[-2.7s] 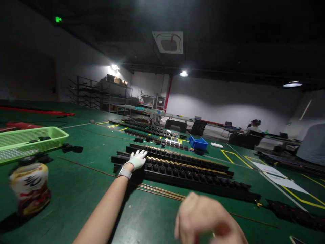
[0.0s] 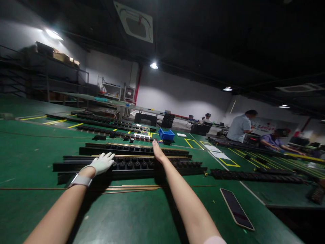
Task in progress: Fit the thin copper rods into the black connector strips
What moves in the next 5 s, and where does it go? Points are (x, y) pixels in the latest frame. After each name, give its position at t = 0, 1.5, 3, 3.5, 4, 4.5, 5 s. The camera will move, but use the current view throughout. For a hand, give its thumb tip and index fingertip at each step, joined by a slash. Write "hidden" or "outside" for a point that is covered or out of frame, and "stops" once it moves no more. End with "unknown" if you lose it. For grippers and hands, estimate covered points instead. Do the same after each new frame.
right hand: (151, 142)/(152, 140) (157, 158)/(159, 154) unknown

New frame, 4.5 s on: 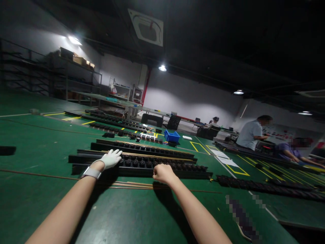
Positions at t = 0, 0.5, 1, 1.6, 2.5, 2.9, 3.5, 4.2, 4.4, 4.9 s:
left hand: (116, 160)/(121, 161) (119, 161)/(122, 158) (115, 156)/(120, 151) (118, 159)/(123, 154) (124, 177)/(129, 153) (119, 177)/(127, 153) (120, 172)/(127, 151) stops
right hand: (156, 176)/(155, 177) (141, 159)/(145, 151) (135, 158)/(137, 154) (135, 158)/(138, 154) (131, 155)/(133, 152) (129, 154)/(134, 152) (150, 152)/(155, 150) (162, 155)/(165, 154) (162, 155)/(166, 154) (174, 159)/(175, 156)

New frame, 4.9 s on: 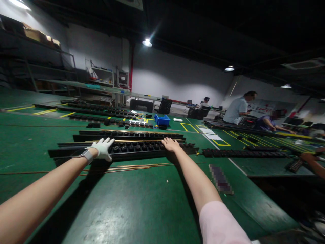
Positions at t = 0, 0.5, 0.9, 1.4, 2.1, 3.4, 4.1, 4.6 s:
left hand: (109, 160)/(114, 139) (109, 160)/(114, 140) (108, 160)/(114, 140) (109, 162)/(114, 140) (110, 163)/(114, 140) (110, 164)/(114, 140) (95, 140)/(98, 132) (106, 149)/(107, 142)
right hand: (162, 141)/(164, 139) (170, 140)/(169, 138) (163, 141)/(163, 139) (160, 142)/(160, 139) (157, 140)/(157, 137) (129, 142)/(130, 137) (125, 146)/(125, 142) (125, 146)/(125, 142)

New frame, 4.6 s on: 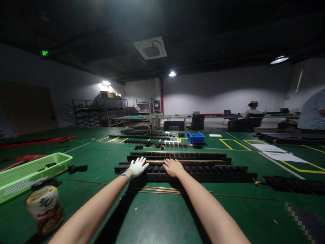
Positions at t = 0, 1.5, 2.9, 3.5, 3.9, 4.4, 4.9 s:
left hand: (149, 168)/(149, 161) (155, 182)/(156, 159) (153, 171)/(152, 155) (141, 164)/(145, 158) (156, 174)/(154, 161) (151, 179)/(155, 161) (151, 178)/(155, 161)
right hand: (163, 166)/(163, 161) (163, 166)/(163, 161) (158, 166)/(158, 161) (159, 166)/(158, 161) (159, 165)/(158, 161) (158, 163)/(159, 160) (189, 158)/(187, 153)

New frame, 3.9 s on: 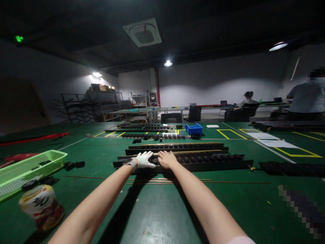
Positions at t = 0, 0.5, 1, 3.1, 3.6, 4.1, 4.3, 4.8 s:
left hand: (156, 166)/(153, 153) (151, 171)/(154, 153) (151, 169)/(154, 153) (154, 151)/(151, 153) unknown
right hand: (158, 157)/(158, 153) (158, 155)/(158, 152) (187, 148)/(185, 144) (192, 154)/(188, 150) (190, 151)/(188, 148) (191, 150)/(188, 147) (190, 147)/(187, 142) (192, 180)/(191, 179)

